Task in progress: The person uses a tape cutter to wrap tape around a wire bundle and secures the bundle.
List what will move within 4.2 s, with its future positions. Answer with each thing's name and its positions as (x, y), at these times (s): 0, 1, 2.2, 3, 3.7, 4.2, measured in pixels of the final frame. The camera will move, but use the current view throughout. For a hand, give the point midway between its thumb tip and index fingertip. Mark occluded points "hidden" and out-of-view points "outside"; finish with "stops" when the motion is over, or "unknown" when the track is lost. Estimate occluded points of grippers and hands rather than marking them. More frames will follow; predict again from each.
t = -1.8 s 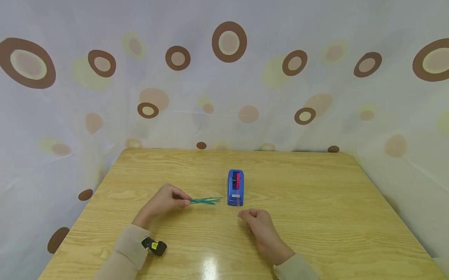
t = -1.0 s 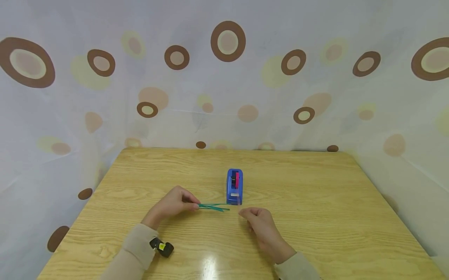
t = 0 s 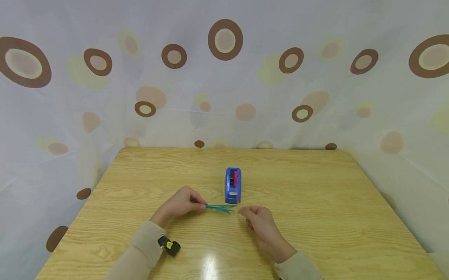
green wire bundle: (207, 207) (219, 205) (231, 207) (233, 209) stops
left hand: (212, 204) (224, 203) (235, 206) stops

